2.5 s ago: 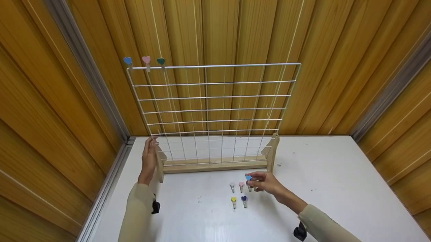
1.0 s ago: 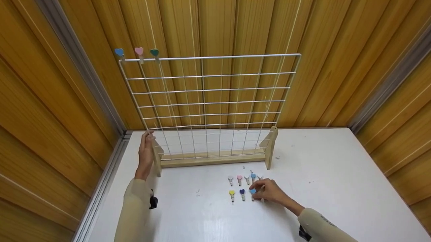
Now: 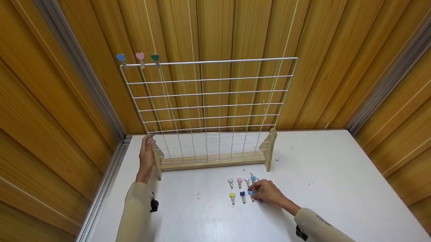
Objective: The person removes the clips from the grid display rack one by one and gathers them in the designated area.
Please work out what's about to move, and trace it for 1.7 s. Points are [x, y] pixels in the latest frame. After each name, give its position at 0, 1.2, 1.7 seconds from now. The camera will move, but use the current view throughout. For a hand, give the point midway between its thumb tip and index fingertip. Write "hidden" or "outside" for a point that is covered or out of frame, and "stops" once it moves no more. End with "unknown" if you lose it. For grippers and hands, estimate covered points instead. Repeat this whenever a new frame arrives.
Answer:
right hand: [253, 196] [234, 163] [198, 113]

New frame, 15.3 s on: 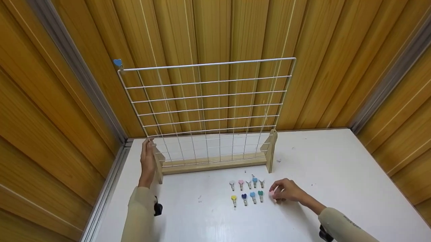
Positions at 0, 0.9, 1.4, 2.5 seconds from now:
right hand: [275, 197] [274, 196] [273, 195] [216, 141]

